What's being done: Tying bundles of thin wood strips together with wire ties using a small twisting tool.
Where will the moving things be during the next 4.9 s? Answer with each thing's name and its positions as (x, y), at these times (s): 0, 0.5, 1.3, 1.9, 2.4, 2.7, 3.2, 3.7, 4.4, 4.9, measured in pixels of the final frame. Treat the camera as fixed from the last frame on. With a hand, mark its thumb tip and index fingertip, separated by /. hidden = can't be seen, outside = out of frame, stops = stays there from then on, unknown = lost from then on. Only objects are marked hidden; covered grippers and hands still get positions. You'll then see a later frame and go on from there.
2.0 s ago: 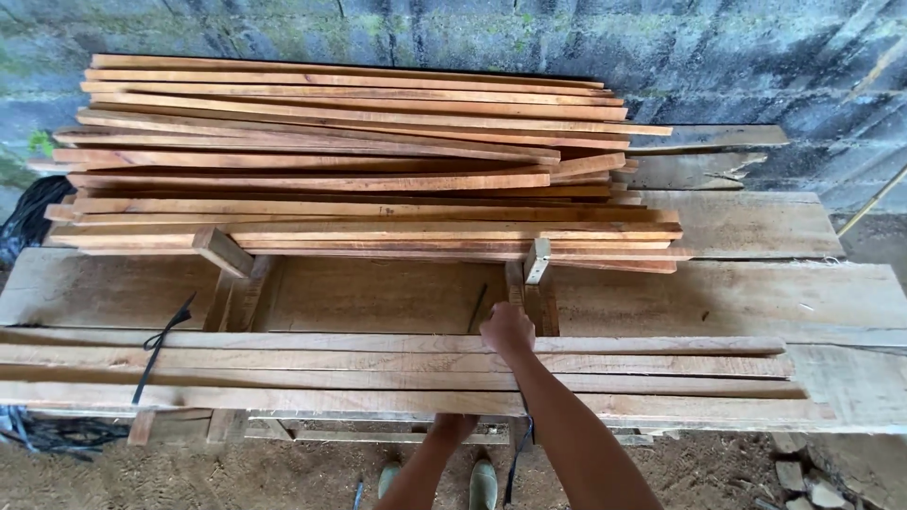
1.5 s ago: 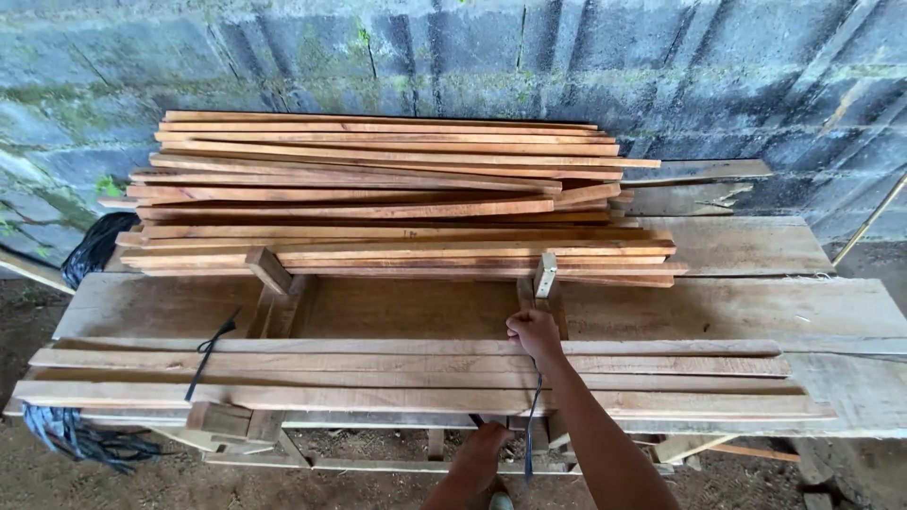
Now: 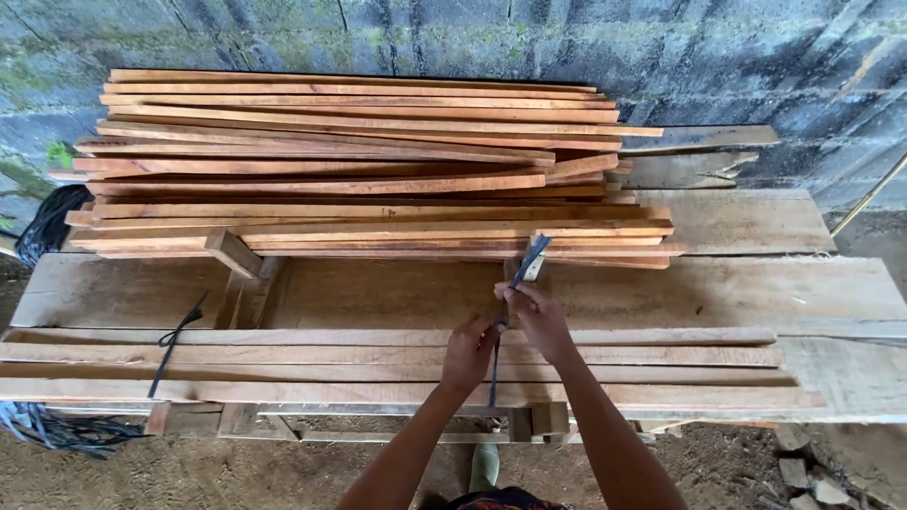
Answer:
black plastic tie strap: (499, 333) (475, 337) (485, 343) (478, 351) (494, 344) (497, 343) (489, 341) (490, 332) (485, 329) (484, 339)
left hand: (500, 323)/(499, 330) (470, 296)/(469, 314) (504, 327)/(496, 319) (484, 306)/(488, 305) (487, 318)/(492, 320) (489, 319)/(497, 317) (481, 301)/(481, 329) (474, 298)/(482, 316) (455, 293)/(473, 312) (474, 332)/(488, 351)
right hand: (505, 289)/(496, 282) (508, 304)/(496, 311) (504, 309)/(499, 313) (501, 319)/(501, 324) (505, 313)/(499, 298) (502, 315)/(498, 298) (513, 306)/(513, 300) (531, 279)/(521, 291) (517, 254)/(493, 261) (504, 274)/(494, 276)

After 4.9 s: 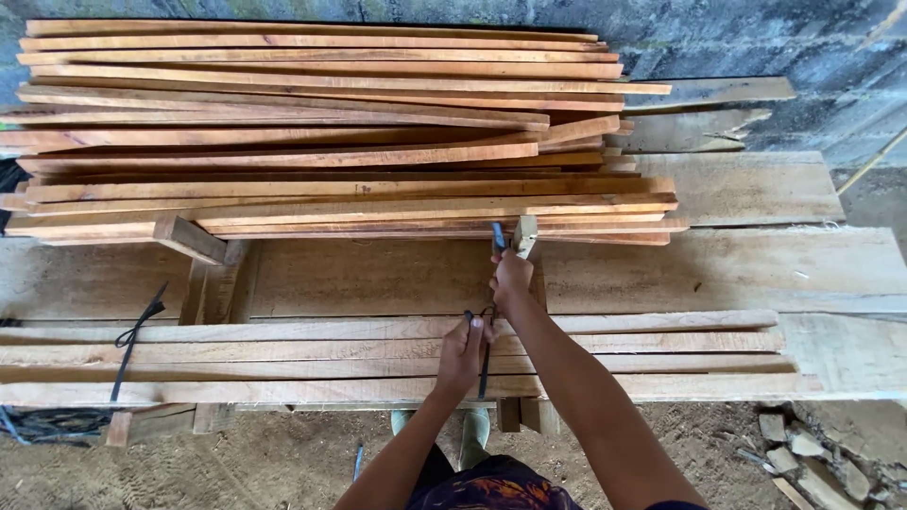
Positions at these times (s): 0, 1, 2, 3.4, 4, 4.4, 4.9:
left hand: (476, 319)/(492, 339) (484, 342)/(488, 367) (495, 367)/(496, 350) (480, 318)/(495, 329) (494, 324)/(498, 343) (496, 331)/(503, 350) (493, 341)/(501, 341)
right hand: (509, 251)/(498, 252) (479, 253)/(485, 273) (481, 296)/(491, 296) (496, 252)/(505, 262) (468, 278)/(475, 292) (491, 259)/(499, 277) (468, 283)/(476, 298)

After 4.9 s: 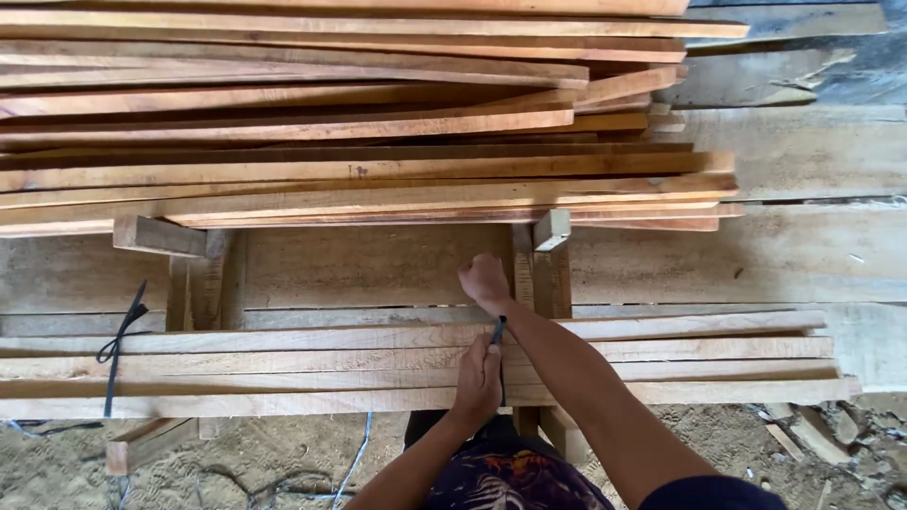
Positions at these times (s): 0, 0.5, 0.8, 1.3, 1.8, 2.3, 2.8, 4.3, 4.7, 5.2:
black plastic tie strap: (499, 334) (502, 325) (495, 334) (486, 332) (492, 327) (499, 341) (500, 327) (515, 334) (506, 318) (508, 318)
left hand: (495, 349)/(505, 347) (492, 325)/(501, 352) (484, 341)/(499, 361) (479, 344)/(490, 340) (484, 308)/(487, 329) (472, 264)/(479, 278) (489, 292)/(483, 298) (520, 311)/(514, 300) (508, 304)/(503, 297) (510, 314)/(499, 300)
right hand: (467, 267)/(475, 284) (486, 244)/(493, 265) (482, 249)/(489, 272) (460, 264)/(469, 276) (515, 240)/(512, 269) (525, 345)/(502, 318) (520, 319)/(501, 295) (493, 272)/(483, 258) (514, 316)/(510, 291) (513, 308)/(507, 295)

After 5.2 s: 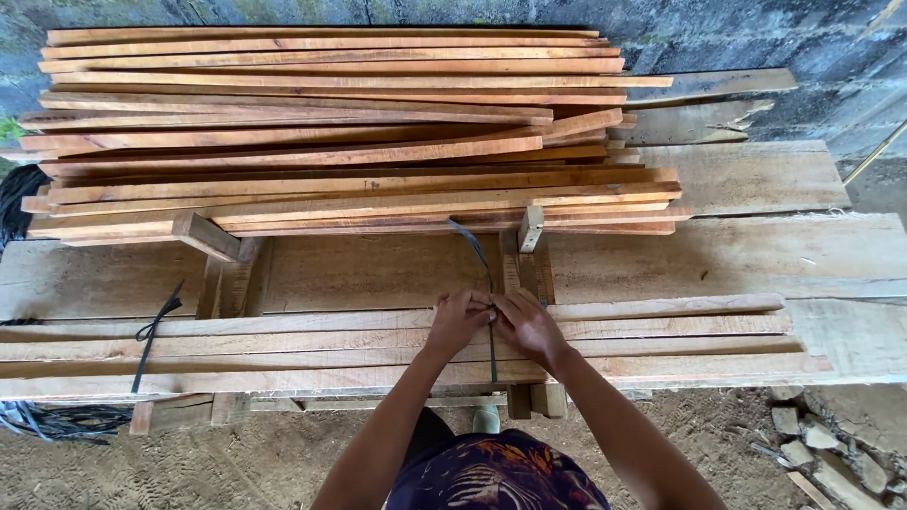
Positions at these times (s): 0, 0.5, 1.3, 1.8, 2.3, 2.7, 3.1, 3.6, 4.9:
bundle of pale wood strips: (385, 351) (385, 351) (385, 351) (385, 351) (385, 351) (385, 351) (385, 351) (385, 356) (312, 360)
left hand: (495, 316)/(485, 306) (485, 314)/(479, 304) (489, 313)/(480, 305) (494, 311)/(486, 307) (488, 313)/(485, 316) (487, 323)/(481, 331) (488, 328)/(484, 334) (451, 326)/(447, 308) (285, 375)/(294, 337)
right hand: (497, 310)/(491, 297) (493, 313)/(489, 306) (498, 303)/(501, 310) (492, 299)/(491, 302) (474, 279)/(500, 299) (467, 269)/(491, 280) (469, 274)/(488, 283) (498, 269)/(509, 263) (481, 375)/(479, 325)

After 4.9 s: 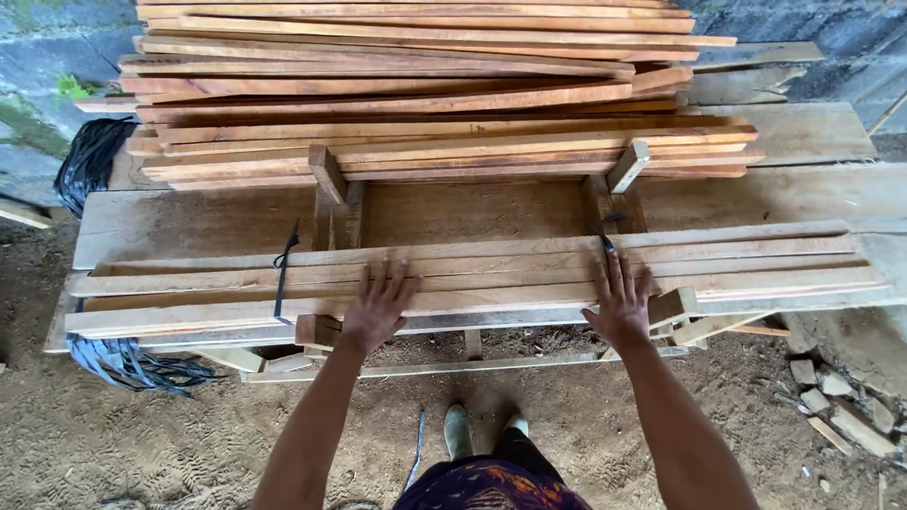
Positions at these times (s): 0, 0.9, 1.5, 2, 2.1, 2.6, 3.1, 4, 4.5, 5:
bundle of pale wood strips: (468, 280) (466, 283) (481, 253) (477, 225) (476, 224) (474, 223) (476, 221) (479, 219) (472, 219) (471, 214)
left hand: (400, 317)/(419, 275) (391, 319)/(419, 275) (395, 291)/(423, 243) (385, 261)/(387, 200) (381, 258)/(380, 197) (376, 251)/(373, 201) (447, 256)/(453, 199) (449, 245)/(455, 197) (379, 250)/(374, 187) (378, 244)/(367, 196)
right hand: (587, 312)/(596, 258) (600, 304)/(594, 263) (616, 274)/(601, 233) (593, 246)/(600, 193) (590, 245)/(599, 193) (587, 244)/(600, 193) (496, 248)/(503, 197) (500, 243)/(508, 196) (561, 237)/(584, 193) (559, 233)/(582, 193)

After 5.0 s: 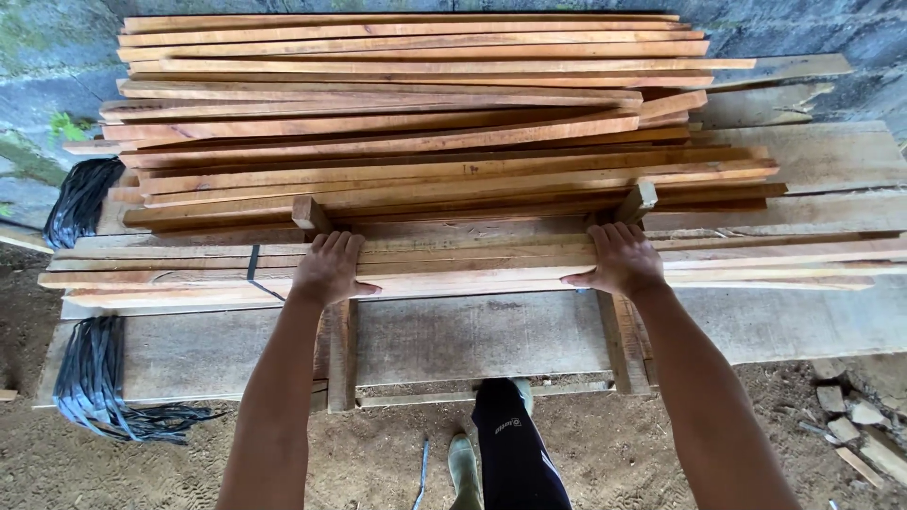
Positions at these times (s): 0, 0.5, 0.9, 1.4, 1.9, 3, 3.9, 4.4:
bundle of pale wood strips: (471, 265) (475, 266) (461, 278) (475, 274) (474, 275) (484, 271) (456, 264) (456, 276)
left hand: (373, 290)/(360, 242) (393, 297)/(373, 245) (573, 301)/(568, 238) (603, 288)/(613, 236) (602, 285)/(611, 237) (492, 294)/(492, 230) (394, 294)/(384, 242) (390, 302)/(378, 260)
right hand: (566, 276)/(590, 234) (564, 275)/(588, 234) (614, 292)/(610, 232) (734, 284)/(731, 235) (732, 283)/(732, 238) (576, 303)/(584, 232) (508, 289)/(520, 238) (510, 299)/(518, 251)

